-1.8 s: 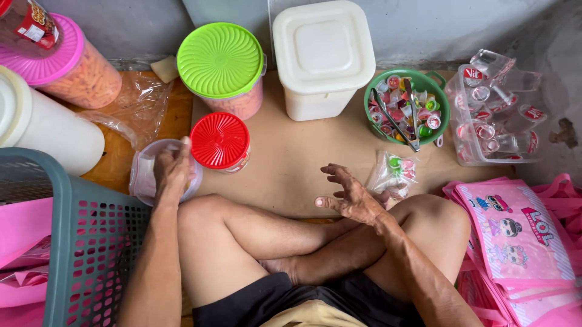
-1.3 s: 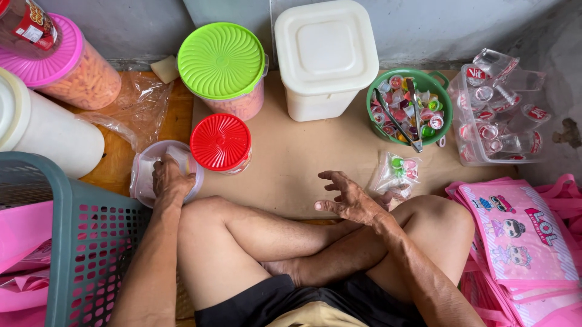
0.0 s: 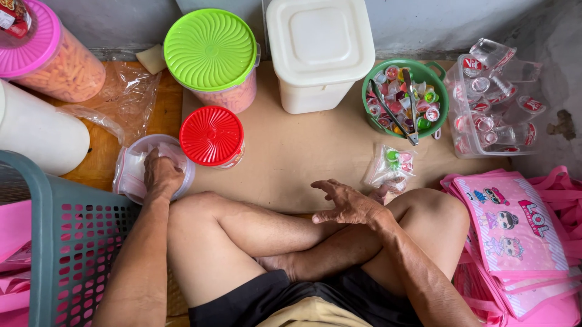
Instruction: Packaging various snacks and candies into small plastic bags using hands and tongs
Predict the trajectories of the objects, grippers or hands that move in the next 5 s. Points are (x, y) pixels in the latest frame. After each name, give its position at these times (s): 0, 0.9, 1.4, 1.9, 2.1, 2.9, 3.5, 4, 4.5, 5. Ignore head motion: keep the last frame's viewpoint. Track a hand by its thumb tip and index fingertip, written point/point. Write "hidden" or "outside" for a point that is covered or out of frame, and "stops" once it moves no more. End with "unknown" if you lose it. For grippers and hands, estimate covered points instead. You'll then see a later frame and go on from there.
small clear zip bag: hidden (166, 156) (314, 214) (308, 197) (313, 192) (327, 173) (246, 186) (234, 185) (237, 179) (240, 181)
white square snack container: (317, 82) (317, 82) (317, 82) (317, 82) (317, 82) (317, 82) (317, 82) (318, 114) (321, 181) (321, 181)
white square lid: (319, 36) (319, 36) (319, 36) (319, 36) (319, 36) (319, 36) (319, 36) (326, 70) (323, 177) (323, 179)
left hand: (179, 167)/(157, 148) (155, 160)/(158, 169) (302, 200)/(308, 204) (299, 175)/(295, 169) (317, 194)/(305, 186) (299, 183)/(294, 186) (243, 174)/(254, 167) (232, 177)/(242, 168) (242, 175)/(261, 162) (243, 180)/(258, 172)
right hand: (310, 222)/(312, 186) (315, 205)/(313, 181) (315, 198)/(307, 184) (317, 193)/(318, 190) (311, 190)/(314, 186) (325, 174)/(326, 169) (334, 108)/(334, 111) (341, 103)/(340, 112) (377, 230)/(391, 244) (357, 146)/(373, 130)

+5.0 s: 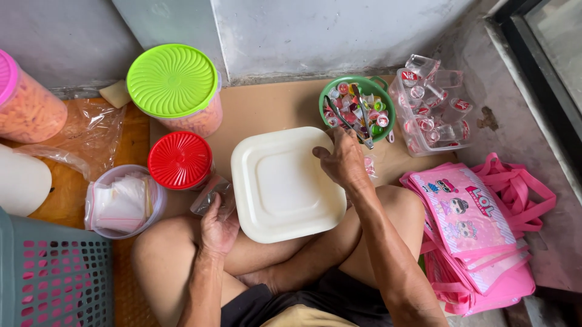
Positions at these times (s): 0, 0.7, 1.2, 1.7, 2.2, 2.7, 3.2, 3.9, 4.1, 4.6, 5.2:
small clear zip bag: (212, 196) (213, 196) (213, 201) (215, 200) (212, 201) (209, 202) (209, 201) (205, 205) (229, 205) (255, 213) (241, 191)
white square lid: (289, 183) (261, 112) (194, 78) (169, 79) (199, 65) (331, 119) (334, 132) stops
metal tongs: (353, 114) (353, 114) (353, 114) (353, 114) (353, 114) (353, 114) (353, 114) (353, 114) (353, 114) (353, 114) (371, 104)
left hand: (215, 195)/(229, 185) (210, 191)/(222, 181) (205, 194)/(217, 183) (221, 196)/(223, 188) (221, 196)/(218, 192) (214, 192)/(214, 192) (207, 194)/(212, 192) (218, 196)/(216, 198) (250, 197)/(241, 193) (255, 197)/(263, 186) (242, 176)/(251, 178)
right hand: (316, 151)/(328, 135) (322, 98)/(327, 98) (218, 89)/(235, 87) (202, 101)/(218, 107) (230, 73)/(242, 69) (358, 127)/(361, 105) (351, 148)/(373, 124) (314, 176)/(313, 175) (278, 210)/(270, 208) (284, 231)/(281, 200) (358, 117)/(374, 122)

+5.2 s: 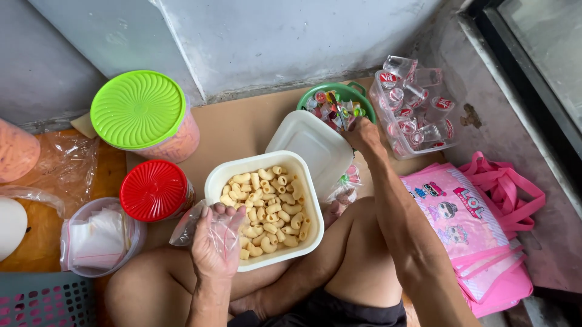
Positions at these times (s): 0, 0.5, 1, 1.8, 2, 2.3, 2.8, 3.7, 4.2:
small clear zip bag: (205, 227) (203, 227) (191, 221) (191, 199) (190, 198) (194, 199) (212, 210) (200, 203) (201, 202)
metal tongs: (345, 116) (369, 86) (299, 155) (277, 203) (273, 201) (278, 197) (259, 228) (264, 201) (267, 200)
left hand: (205, 211)/(215, 212) (200, 211)/(209, 211) (162, 209)/(180, 212) (152, 186)/(182, 182) (152, 186)/(184, 181) (152, 187)/(187, 180) (168, 192)/(214, 183) (153, 195)/(199, 171) (153, 196)/(200, 171)
right hand: (334, 129)/(351, 133) (385, 99)/(377, 102) (306, 182)/(317, 158) (296, 213)/(286, 196) (294, 211)/(281, 198) (297, 224)/(296, 201) (270, 261)/(270, 223) (288, 221)/(278, 202) (283, 221)/(282, 201)

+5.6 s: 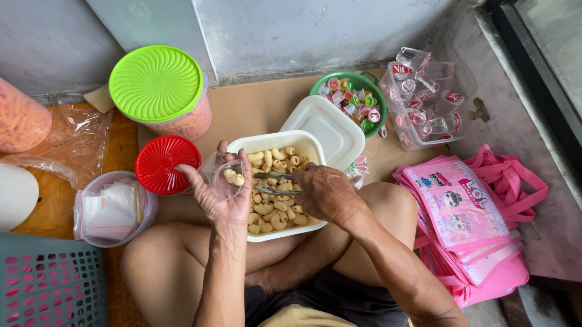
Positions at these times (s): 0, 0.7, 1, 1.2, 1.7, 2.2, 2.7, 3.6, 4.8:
small clear zip bag: (226, 175) (224, 175) (234, 183) (233, 188) (245, 186) (281, 202) (286, 203) (224, 201) (215, 202)
metal tongs: (281, 183) (313, 191) (302, 203) (283, 199) (326, 165) (330, 155) (343, 156) (322, 158) (322, 191)
left hand: (180, 166)/(223, 146) (179, 164)/(219, 146) (197, 169)/(228, 151) (213, 176)/(235, 157) (216, 176)/(241, 161) (236, 191)/(254, 176) (218, 199)/(260, 180) (192, 187)/(220, 173) (181, 181)/(212, 180)
right hand: (293, 198)/(297, 186) (337, 207)/(332, 185) (332, 224)/(323, 196) (308, 217)/(309, 199) (309, 227)/(321, 183) (308, 205)/(312, 195) (308, 208)/(312, 195) (331, 188)/(341, 157) (331, 212)/(337, 189)

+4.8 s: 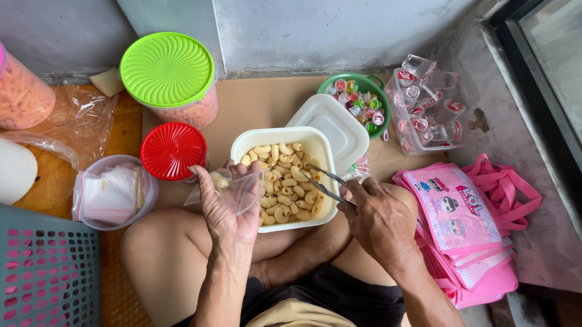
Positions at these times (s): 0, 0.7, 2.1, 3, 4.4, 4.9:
small clear zip bag: (227, 188) (230, 190) (227, 187) (200, 192) (218, 188) (219, 190)
metal tongs: (331, 185) (326, 192) (344, 175) (278, 185) (334, 192) (318, 189)
left hand: (196, 164)/(225, 167) (196, 171)/(229, 169) (200, 171)/(221, 158) (166, 181)/(195, 163) (189, 169)/(217, 160) (189, 174)/(219, 164)
right hand: (339, 206)/(345, 184) (345, 210)/(348, 194) (359, 196)/(369, 177) (292, 199)/(297, 189) (355, 209)/(351, 187) (351, 195)/(345, 196)

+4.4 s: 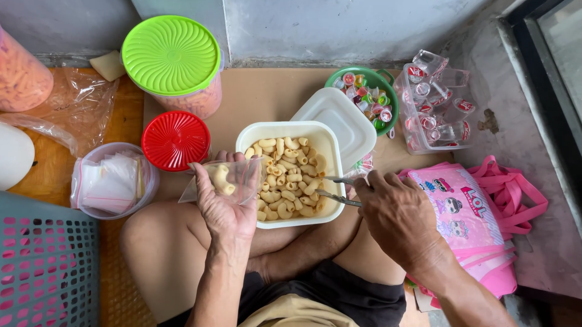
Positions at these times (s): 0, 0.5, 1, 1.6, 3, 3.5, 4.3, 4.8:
small clear zip bag: (223, 183) (223, 184) (236, 182) (246, 186) (210, 188) (255, 186) (207, 188) (212, 190)
metal tongs: (341, 191) (325, 186) (322, 209) (315, 204) (310, 189) (301, 200) (309, 166) (288, 172)
left hand: (193, 162)/(222, 154) (193, 167)/(224, 158) (205, 165)/(243, 158) (221, 166)/(258, 161) (176, 166)/(209, 160) (229, 164)/(268, 148) (191, 168)/(206, 164) (181, 180)/(208, 158)
right hand: (363, 208)/(359, 186) (359, 194)/(352, 195) (338, 234)/(337, 199) (331, 231)/(330, 198) (325, 202)/(322, 189) (309, 230)/(317, 196) (315, 189)/(328, 169) (296, 188)/(306, 178)

